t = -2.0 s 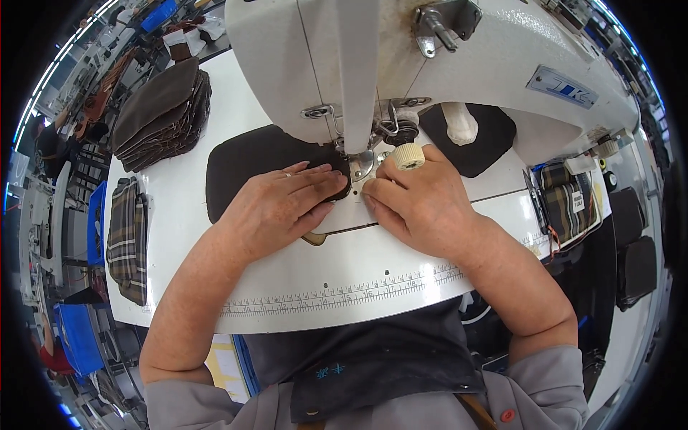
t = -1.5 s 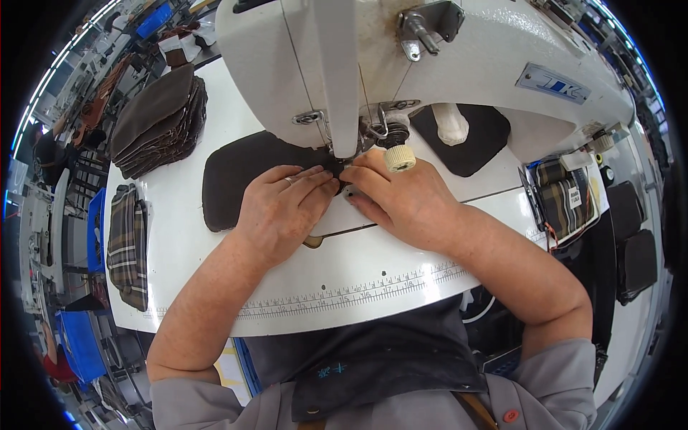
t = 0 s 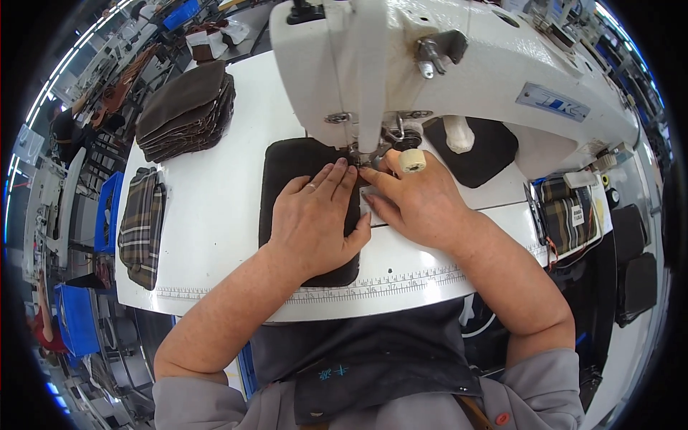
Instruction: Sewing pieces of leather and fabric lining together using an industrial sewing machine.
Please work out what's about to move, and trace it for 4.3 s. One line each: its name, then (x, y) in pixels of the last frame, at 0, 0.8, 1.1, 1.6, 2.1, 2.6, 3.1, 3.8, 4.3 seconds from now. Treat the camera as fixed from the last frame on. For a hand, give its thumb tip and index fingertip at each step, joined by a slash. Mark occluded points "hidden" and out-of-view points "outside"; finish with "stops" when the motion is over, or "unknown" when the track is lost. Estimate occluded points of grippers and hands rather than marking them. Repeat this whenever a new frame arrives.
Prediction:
dark leather panel with lining: (308, 212) (287, 252) (261, 240) (251, 282) (176, 94) stops
dark rounded leather piece: (475, 149) (475, 149) (475, 149) (475, 149) (475, 149) (475, 149) (483, 144) (396, 280) (399, 259)
left hand: (359, 212)/(344, 170) (335, 267)/(311, 185) (304, 251)/(287, 173) (249, 318)/(287, 281) (173, 132)/(176, 96) (402, 235)/(419, 220) (467, 176)/(464, 168) (365, 343)/(368, 331) (146, 254)/(145, 238)
right hand: (373, 198)/(370, 176) (364, 243)/(348, 217) (364, 242)/(347, 220) (368, 238)/(352, 218) (367, 237)/(354, 219) (391, 284)/(376, 270) (441, 277)/(443, 269) (441, 227)/(443, 195) (445, 211)/(447, 205)

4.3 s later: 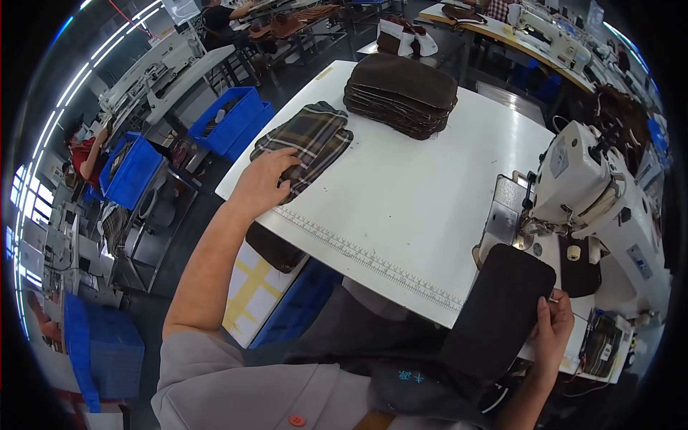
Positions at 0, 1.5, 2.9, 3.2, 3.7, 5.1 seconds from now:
dark rounded leather piece: (500, 312) (476, 322) (487, 327) (479, 315) (474, 271) (500, 261)
plaid fabric lining piece: (303, 146) (482, 282) hidden hidden hidden hidden
left hand: (286, 174)/(296, 162) (472, 278)/(471, 276) (485, 285)/(481, 280) (484, 267)/(480, 264) (500, 224)/(497, 216) (467, 317)/(478, 308)
right hand: (542, 297)/(543, 294) (492, 310)/(499, 309) (494, 311)/(503, 310) (494, 309)/(503, 295) (506, 264)/(504, 254) (479, 335)/(489, 319)

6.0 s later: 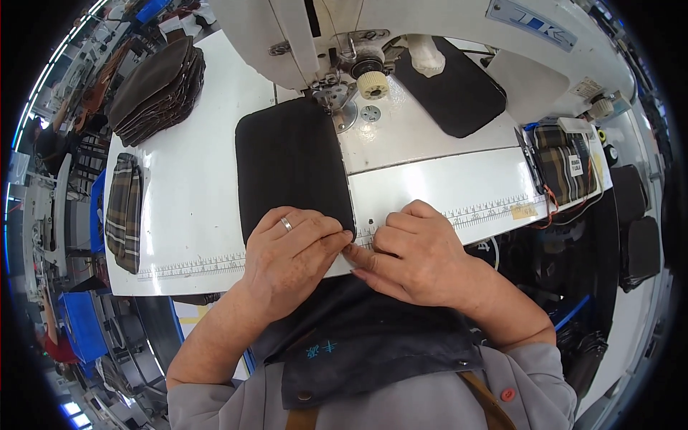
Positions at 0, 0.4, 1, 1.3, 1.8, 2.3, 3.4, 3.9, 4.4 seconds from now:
dark rounded leather piece: (294, 172) (293, 174) (290, 174) (293, 172) (291, 171) (281, 140) (253, 132) (261, 153) (264, 157)
left hand: (333, 246)/(345, 236) (331, 251)/(344, 240) (333, 252)/(333, 242) (321, 246)/(331, 227) (312, 260)/(341, 240) (300, 210)/(332, 191) (313, 157)/(317, 118) (336, 195)/(325, 125) (324, 203)/(333, 164)
right hand: (366, 271)/(358, 251) (366, 271)/(360, 253) (362, 248)/(359, 232) (366, 239)/(362, 232) (371, 251)/(366, 241) (369, 205)/(358, 190) (357, 151)/(350, 129) (357, 156)/(349, 141) (360, 194)/(353, 181)

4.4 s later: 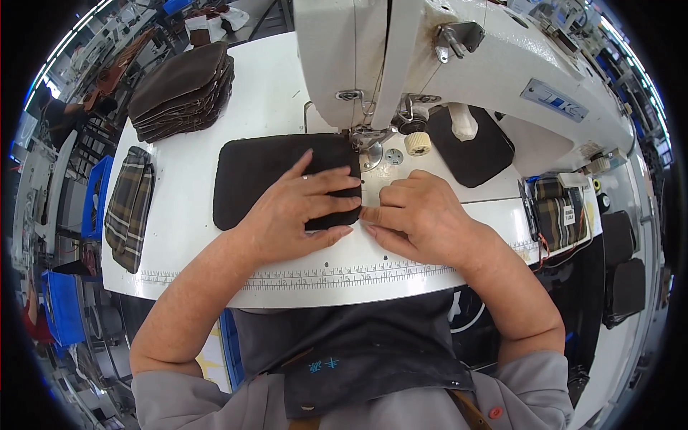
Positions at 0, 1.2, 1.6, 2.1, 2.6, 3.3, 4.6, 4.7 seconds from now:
dark rounded leather piece: (288, 182) (289, 170) (285, 149) (279, 167) (289, 194) (310, 212) (314, 201) (312, 192)
left hand: (339, 234)/(352, 199) (335, 218)/(351, 202) (336, 183)/(348, 171) (341, 175)/(349, 156) (333, 182)/(342, 148) (343, 199)/(329, 142) (330, 208)/(352, 171) (329, 197)/(353, 166)
right hand: (375, 230)/(370, 217) (379, 211)/(375, 201) (374, 200)/(368, 174) (373, 198)/(367, 164) (373, 198)/(369, 169) (375, 205)/(371, 195) (367, 235)/(374, 208) (366, 229)/(372, 201)

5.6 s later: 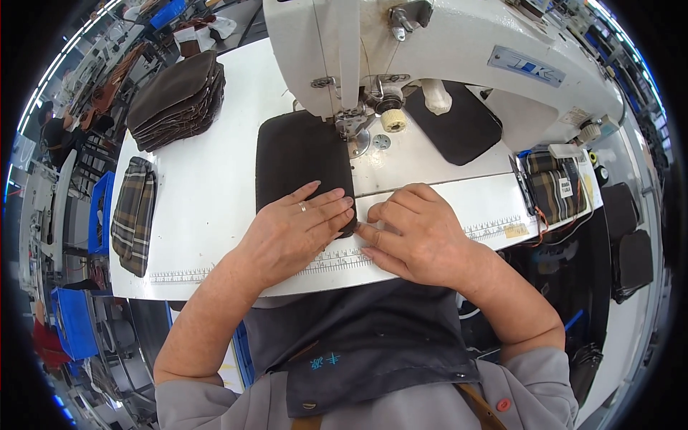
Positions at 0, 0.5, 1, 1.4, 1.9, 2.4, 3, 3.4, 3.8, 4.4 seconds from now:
dark rounded leather piece: (304, 175) (306, 176) (307, 175) (305, 164) (296, 128) (276, 148) (280, 175) (283, 183) (284, 169) (283, 162)
left hand: (331, 232)/(348, 211) (344, 247)/(344, 233) (328, 239)/(346, 226) (310, 226)/(348, 214) (307, 176)/(341, 165) (322, 175)/(338, 147) (336, 190)/(338, 152) (336, 195)/(344, 155) (334, 183)/(345, 153) (322, 201)/(344, 183)
right hand: (370, 250)/(367, 229) (374, 248)/(371, 231) (372, 232)/(366, 222) (372, 226)/(366, 212) (365, 181)/(359, 166) (364, 174)/(363, 157) (367, 175)/(365, 159) (371, 193)/(362, 183) (370, 197)/(364, 188) (373, 195)/(367, 185)

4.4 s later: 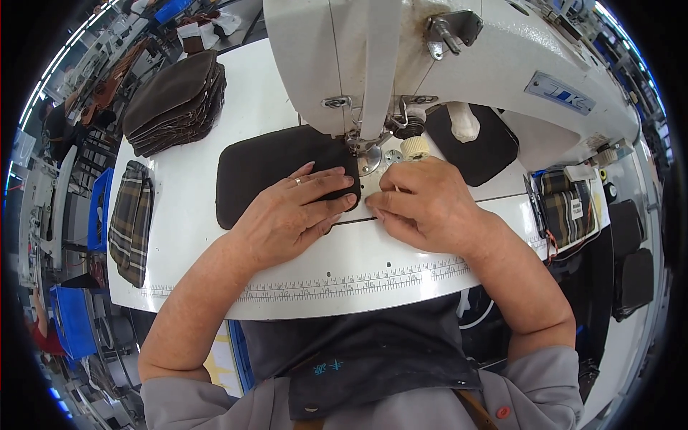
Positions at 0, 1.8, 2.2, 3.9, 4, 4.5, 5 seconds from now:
dark rounded leather piece: (287, 175) (316, 200) (257, 246) (167, 87) stops
left hand: (328, 218)/(352, 200) (357, 190)/(350, 151) (311, 269)/(315, 207) (449, 207)/(461, 183) (464, 194)/(468, 168) (456, 181)/(459, 164) (456, 182)/(461, 166)
right hand: (383, 214)/(376, 204) (383, 198)/(371, 168) (384, 197)/(370, 171) (453, 248)/(457, 238) (463, 250)/(466, 239) (463, 247)/(469, 232) (474, 217)/(486, 188)

